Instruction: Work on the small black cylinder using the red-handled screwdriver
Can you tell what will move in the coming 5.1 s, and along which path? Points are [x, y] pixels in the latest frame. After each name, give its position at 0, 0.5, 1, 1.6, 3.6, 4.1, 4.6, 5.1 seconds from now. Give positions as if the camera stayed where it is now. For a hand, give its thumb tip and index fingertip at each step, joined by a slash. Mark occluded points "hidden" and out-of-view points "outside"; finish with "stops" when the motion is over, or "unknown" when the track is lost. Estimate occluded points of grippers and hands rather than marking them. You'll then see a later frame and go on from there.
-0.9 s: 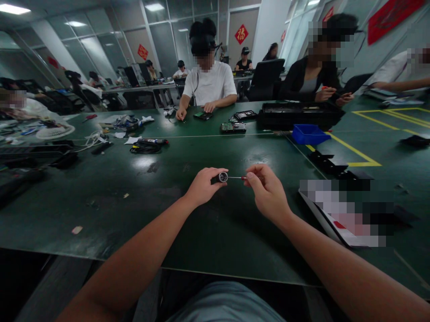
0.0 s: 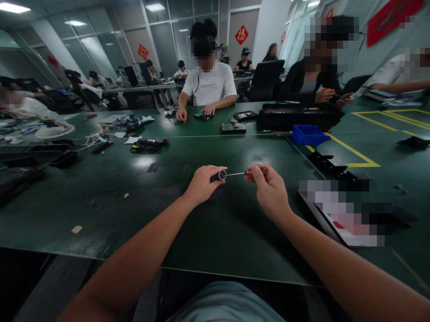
small black cylinder with silver rim: [220, 176] [219, 177] [220, 178] [213, 168] hidden hidden hidden hidden
left hand: [224, 181]/[228, 169] [224, 181]/[228, 169] [223, 183]/[227, 170] [219, 172]/[219, 162] unknown
right hand: [253, 166]/[248, 170] [245, 172]/[242, 172] [252, 170]/[247, 172] [257, 167]/[252, 169] [252, 169]/[248, 172] stops

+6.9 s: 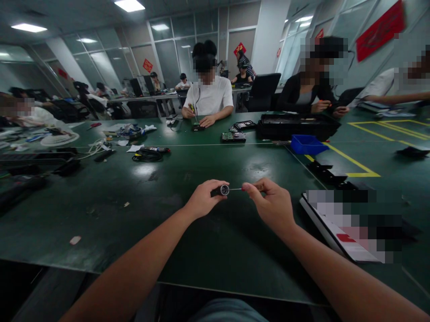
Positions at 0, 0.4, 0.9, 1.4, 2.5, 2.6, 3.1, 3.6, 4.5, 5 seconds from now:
small black cylinder with silver rim: [222, 191] [221, 190] [220, 190] [219, 188] [220, 189] [220, 189] [219, 187] [218, 186] [219, 190] [208, 180]
left hand: [226, 196]/[230, 185] [226, 196]/[229, 185] [225, 195]/[228, 184] [224, 194]/[227, 183] [224, 194]/[228, 183] [224, 195]/[228, 183] [224, 195]/[227, 182] [221, 191]/[226, 180] [221, 196]/[226, 186] [218, 182]/[216, 179]
right hand: [244, 183]/[249, 193] [242, 185]/[244, 190] [244, 189]/[238, 190] [246, 185]/[243, 184] [244, 180]/[244, 188] [244, 182]/[244, 188] [248, 181]/[245, 181] [257, 175]/[251, 179] [246, 182]/[242, 185] [246, 182]/[243, 185]

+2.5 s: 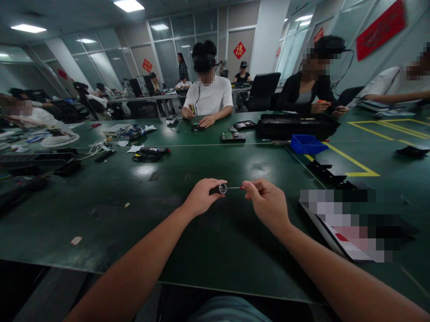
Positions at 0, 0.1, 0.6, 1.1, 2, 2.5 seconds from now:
small black cylinder with silver rim: [220, 189] [220, 189] [219, 187] [218, 186] [219, 190] [208, 181]
left hand: [224, 195]/[228, 183] [224, 195]/[228, 183] [223, 195]/[227, 182] [220, 191]/[225, 180] [221, 196]/[226, 186] [217, 182]/[216, 179]
right hand: [244, 181]/[244, 188] [243, 182]/[243, 188] [247, 182]/[245, 181] [256, 175]/[250, 179] [245, 183]/[242, 185] [246, 182]/[243, 185]

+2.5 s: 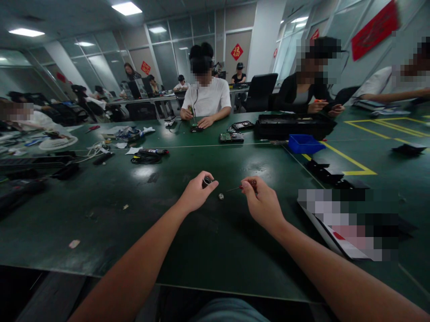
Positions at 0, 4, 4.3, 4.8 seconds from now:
small black cylinder with silver rim: hidden [36, 200] [76, 181] [171, 173]
left hand: [216, 183]/[214, 180] [41, 195]/[43, 187] [78, 175]/[77, 167] [173, 168]/[176, 157]

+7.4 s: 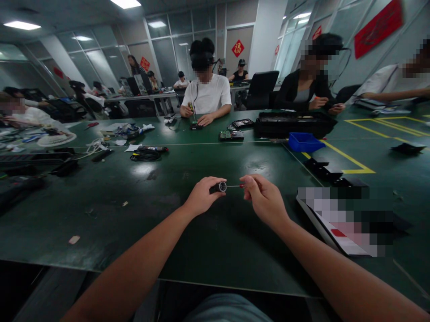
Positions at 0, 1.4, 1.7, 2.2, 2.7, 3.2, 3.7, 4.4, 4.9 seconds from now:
right hand: [246, 179]/[239, 182] [248, 176]/[244, 178] [254, 171]/[250, 178] [252, 173]/[247, 177] [245, 178]/[244, 186] [249, 178]/[240, 183] [249, 177]/[242, 181] [255, 170]/[250, 176] [247, 175]/[243, 178]

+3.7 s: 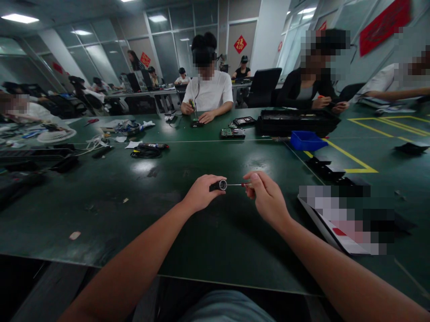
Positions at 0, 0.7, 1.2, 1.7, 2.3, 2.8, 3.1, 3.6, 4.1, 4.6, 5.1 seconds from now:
small black cylinder with silver rim: [220, 185] [217, 182] [218, 183] [219, 184] [219, 185] [219, 185] [219, 183] [216, 183] [218, 186] [210, 174] [220, 192]
small metal insert: hidden hidden hidden hidden hidden hidden hidden [221, 183] [226, 189] [225, 195] [210, 184]
left hand: [224, 191]/[227, 180] [221, 186]/[224, 175] [223, 188]/[226, 177] [224, 190]/[226, 178] [223, 191]/[226, 179] [223, 190]/[226, 179] [223, 188]/[227, 177] [220, 189]/[224, 178] [221, 192]/[225, 181] [213, 169]/[217, 168] [227, 197]/[228, 192]
right hand: [251, 175]/[244, 179] [257, 168]/[252, 174] [248, 173]/[244, 176] [244, 178]/[241, 180] [248, 177]/[241, 180] [246, 177]/[242, 180] [252, 172]/[247, 176] [255, 171]/[249, 175] [245, 177]/[244, 181] [248, 175]/[246, 180] [252, 174]/[248, 178]

